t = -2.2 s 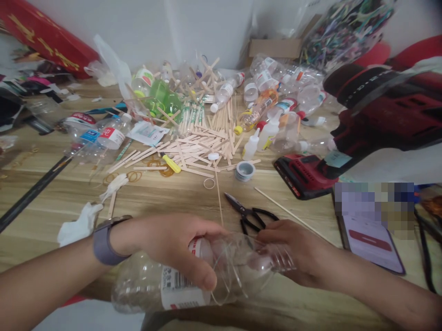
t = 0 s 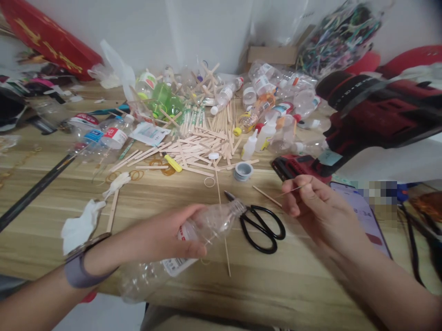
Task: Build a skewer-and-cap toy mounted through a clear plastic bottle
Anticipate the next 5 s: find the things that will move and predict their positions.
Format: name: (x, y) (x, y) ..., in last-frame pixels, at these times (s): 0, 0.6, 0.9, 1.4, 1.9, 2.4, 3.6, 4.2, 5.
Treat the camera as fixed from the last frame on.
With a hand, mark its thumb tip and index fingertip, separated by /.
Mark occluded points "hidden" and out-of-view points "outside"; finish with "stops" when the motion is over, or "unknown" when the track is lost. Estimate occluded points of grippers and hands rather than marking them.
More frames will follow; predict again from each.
clear plastic bottle with red-and-white label: (183, 250) (160, 230) (157, 222) (155, 214) (155, 214) (155, 214) (145, 190) (148, 186) (148, 186)
wooden skewer with white bottle cap: (221, 206) (221, 206) (221, 206) (221, 206) (220, 208) (221, 189) (232, 178) (219, 233) (216, 238)
length of thin string: (290, 191) (272, 190) (255, 199) (230, 214) (211, 190) hidden hidden hidden hidden
left hand: (204, 251)/(211, 209) (180, 216)/(179, 187) (176, 205)/(174, 181) (225, 215)/(230, 214) (204, 196)/(214, 196) (206, 203)/(211, 208) (202, 192)/(210, 202) (212, 191)/(209, 207) (218, 183)/(215, 192)
right hand: (299, 183)/(295, 188) (277, 184)/(276, 190) (251, 196)/(249, 206) (232, 215)/(233, 225) (219, 185)/(219, 180) (216, 163)/(222, 164) (228, 151)/(239, 149) (211, 201)/(217, 180) (208, 210)/(214, 184)

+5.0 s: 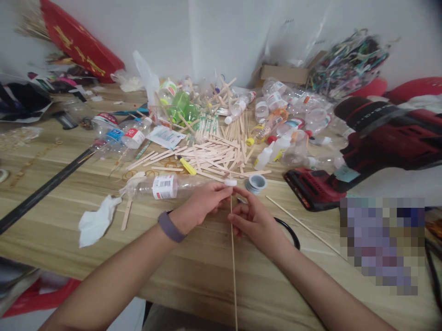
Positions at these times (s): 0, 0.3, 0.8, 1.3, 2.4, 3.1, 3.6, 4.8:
wooden skewer with white bottle cap: (233, 245) (236, 245) (231, 237) (234, 232) stops
length of thin string: hidden hidden (232, 197) (233, 200) (237, 205) (236, 205) (238, 196) hidden
left hand: (235, 189)/(231, 198) (236, 189)/(229, 197) (230, 195)/(229, 203) (230, 202)/(230, 204) (235, 207)/(241, 208) (235, 210)/(234, 209) (227, 199)/(227, 202) (228, 203)/(223, 210)
right hand: (226, 215)/(230, 190) (234, 203)/(229, 197) (235, 202)/(237, 211) (237, 205)/(233, 205) (238, 209)/(240, 213) (237, 203)/(238, 208) (250, 193)/(251, 201) (254, 191)/(253, 195)

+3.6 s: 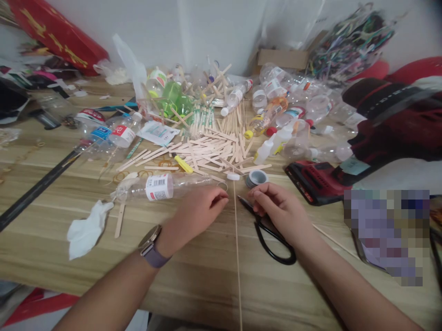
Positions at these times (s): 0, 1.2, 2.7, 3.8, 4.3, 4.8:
wooden skewer with white bottle cap: (237, 238) (237, 238) (237, 238) (237, 238) (251, 231) (246, 234)
gray spool of line: (258, 178) (248, 179) hidden (298, 188) stops
length of thin string: (238, 195) hidden hidden (234, 206) (236, 205) (237, 212)
left hand: (226, 199)/(227, 201) (227, 203)/(223, 211) (226, 204)/(220, 209) (231, 210)/(229, 217) (228, 211)/(223, 218) (227, 210)/(226, 219)

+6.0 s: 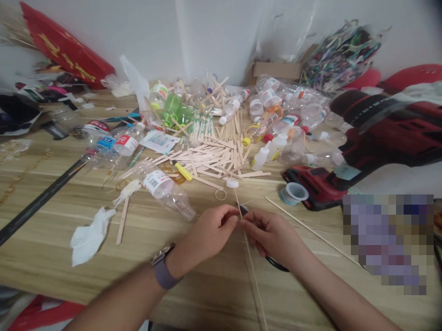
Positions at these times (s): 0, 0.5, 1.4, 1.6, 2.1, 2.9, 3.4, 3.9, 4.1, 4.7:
length of thin string: (240, 215) (242, 210) (242, 209) (242, 210) (242, 208) (242, 205) (242, 205) (241, 206) (240, 209) (239, 211)
left hand: (236, 217)/(241, 212) (233, 219)/(239, 219) (236, 218)/(235, 222) (238, 220)/(237, 222) (238, 221)/(237, 225) (241, 215)/(236, 227) (240, 218)/(240, 226) (240, 224)/(245, 227) (240, 225)/(245, 227) (238, 221)/(239, 228)
right hand: (239, 221)/(244, 232) (244, 223)/(239, 228) (251, 215)/(245, 220) (248, 217)/(239, 221) (247, 220)/(238, 222) (248, 229)/(243, 236) (249, 230)/(243, 236) (248, 222)/(243, 227) (248, 221)/(244, 225) (243, 221)/(239, 224)

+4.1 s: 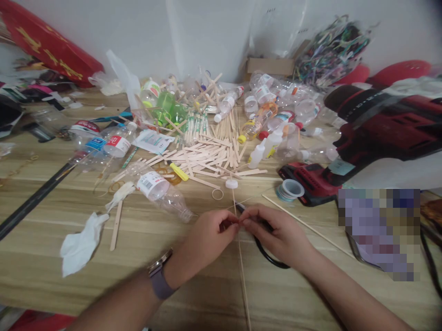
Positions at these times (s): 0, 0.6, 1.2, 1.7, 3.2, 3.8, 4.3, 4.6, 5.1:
left hand: (238, 225)/(243, 226) (236, 221)/(237, 228) (237, 221)/(237, 228) (231, 222)/(236, 225) (236, 219)/(237, 225) (225, 224)/(232, 225) stops
right hand: (246, 220)/(242, 224) (241, 220)/(237, 223) (243, 223)/(238, 231) (244, 221)/(242, 228) (244, 211)/(250, 227) (254, 199)/(248, 213) (253, 201)/(255, 222) stops

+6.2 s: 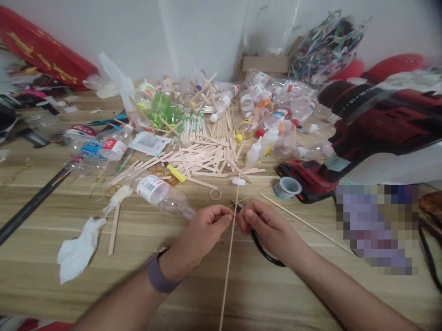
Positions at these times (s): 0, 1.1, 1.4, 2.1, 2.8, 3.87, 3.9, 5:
wooden skewer with white bottle cap: (231, 243) (221, 237) (226, 235) (234, 237) (246, 267) (246, 252) stops
length of thin string: (236, 204) (235, 202) (234, 203) (235, 205) (236, 206) (234, 232) (234, 234) (233, 225)
left hand: (234, 215)/(235, 224) (231, 211)/(232, 217) (227, 211)/(230, 218) (226, 217)/(228, 225) (234, 218)/(233, 226) (237, 225)/(234, 233) (237, 225)/(234, 233) (239, 228)/(233, 235)
right hand: (244, 208)/(245, 227) (236, 216)/(238, 230) (235, 222)/(236, 231) (226, 238)/(232, 236) (236, 226)/(230, 226) (237, 247)/(231, 252) (237, 246)/(234, 253) (228, 238)/(226, 244)

